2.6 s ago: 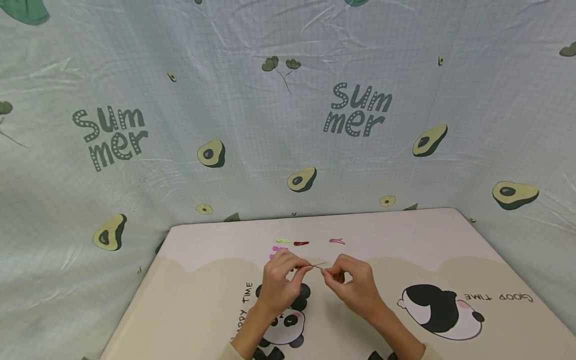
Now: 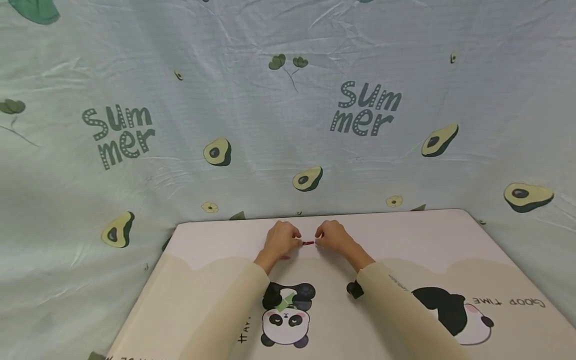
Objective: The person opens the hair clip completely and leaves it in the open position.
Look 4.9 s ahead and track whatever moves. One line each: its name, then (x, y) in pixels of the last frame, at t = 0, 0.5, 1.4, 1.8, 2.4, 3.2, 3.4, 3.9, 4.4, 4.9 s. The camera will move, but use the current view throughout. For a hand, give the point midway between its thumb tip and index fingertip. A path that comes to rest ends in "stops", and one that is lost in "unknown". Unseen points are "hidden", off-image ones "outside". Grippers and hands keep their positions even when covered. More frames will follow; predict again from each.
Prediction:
dark red hair clip: (308, 243) (307, 243) (313, 245) (321, 257) (325, 264) (324, 263) (326, 263) (332, 261) (346, 254) (350, 259)
left hand: (298, 240) (299, 245) (305, 245) (310, 254) (314, 261) (315, 263) (316, 263) (321, 263) (335, 253) (337, 260)
right hand: (313, 240) (310, 242) (319, 244) (325, 257) (330, 266) (331, 272) (331, 270) (337, 266) (351, 257) (355, 264)

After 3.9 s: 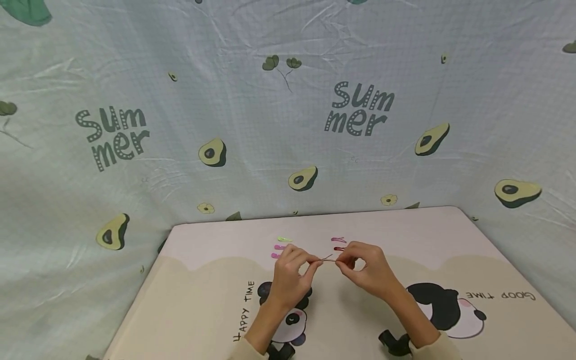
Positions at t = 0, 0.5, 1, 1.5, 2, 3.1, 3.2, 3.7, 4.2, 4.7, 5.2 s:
dark red hair clip: (328, 259) (342, 252) (346, 257) stops
light green hair clip: (284, 239) (284, 239) (284, 239) (284, 239) hidden (284, 242) (284, 241) (287, 233) (306, 241) (313, 250) (315, 252)
left hand: (318, 261) (331, 251) (334, 259) (334, 261) (297, 239) (273, 242) (273, 241) (278, 235) (296, 243) (304, 251) (306, 253)
right hand: (334, 264) (347, 256) (351, 262) (350, 265) (321, 246) (287, 241) (287, 240) (291, 234) (310, 242) (319, 252) (321, 255)

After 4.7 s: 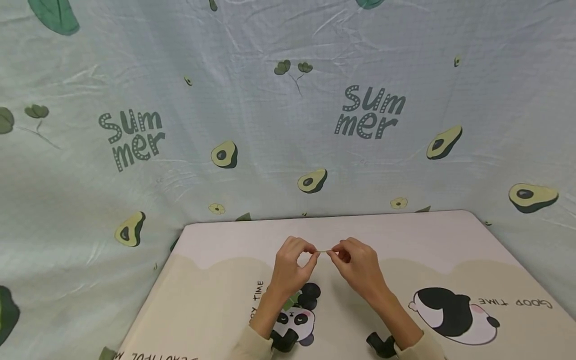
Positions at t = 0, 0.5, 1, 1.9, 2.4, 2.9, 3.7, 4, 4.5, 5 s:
light green hair clip: (323, 251) (324, 253) (324, 255) (327, 246) (330, 231) (327, 237) stops
left hand: (313, 252) (315, 254) (314, 254) (315, 247) (318, 232) (315, 237) (313, 239) (298, 233) (278, 247) (280, 250)
right hand: (328, 253) (330, 256) (330, 258) (332, 246) (333, 233) (330, 238) (330, 242) (320, 236) (295, 246) (293, 248)

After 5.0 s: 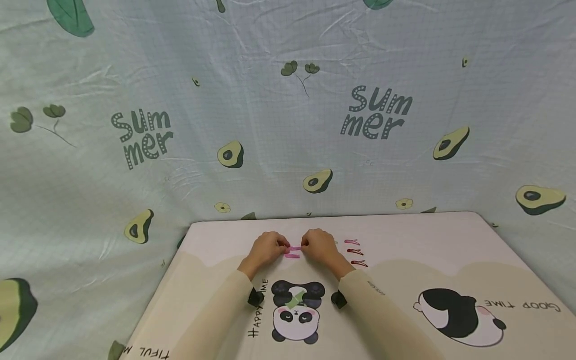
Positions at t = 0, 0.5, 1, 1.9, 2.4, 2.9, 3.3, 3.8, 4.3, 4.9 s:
pink hair clip: (295, 248) (296, 243) (315, 241) (340, 260) (340, 265) (341, 265) (341, 266) (341, 265) (339, 260) (339, 245)
left hand: (285, 249) (288, 244) (306, 241) (329, 259) (331, 264) (331, 264) (332, 265) (331, 266) (326, 261) (327, 247)
right hand: (299, 248) (299, 242) (318, 243) (348, 265) (348, 269) (349, 270) (348, 271) (346, 270) (342, 264) (342, 250)

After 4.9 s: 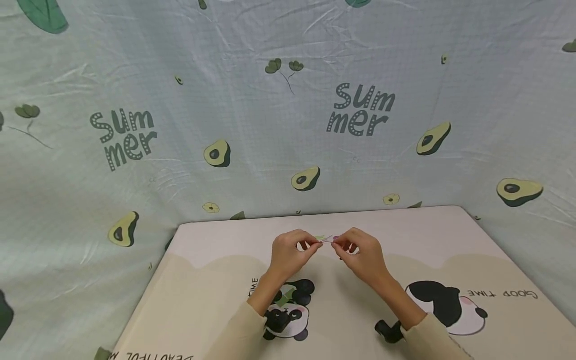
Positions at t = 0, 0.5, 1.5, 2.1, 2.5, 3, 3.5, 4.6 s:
pink hair clip: (279, 253) (279, 253) (279, 253) (279, 253) (281, 255) (280, 255) (282, 252) (328, 249)
left hand: (315, 244) (312, 237) (312, 247) (288, 242) (274, 251) (274, 254) (276, 252) (315, 253)
right hand: (331, 245) (325, 238) (325, 247) (306, 241) (288, 251) (286, 255) (288, 251) (331, 252)

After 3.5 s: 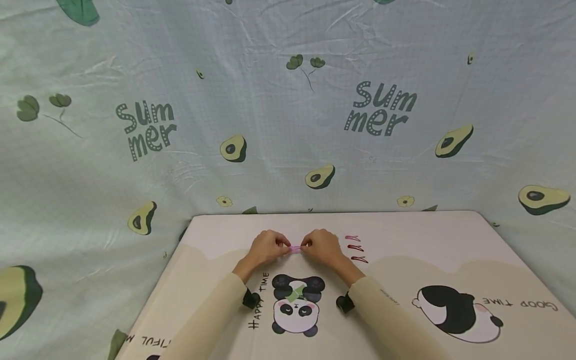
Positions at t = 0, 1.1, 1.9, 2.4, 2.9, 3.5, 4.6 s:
pink hair clip: (295, 248) (339, 249) (343, 254) (342, 254) (342, 254) (342, 253) hidden
left hand: (286, 248) (327, 251) (331, 255) stops
right hand: (299, 247) (344, 251) (347, 255) stops

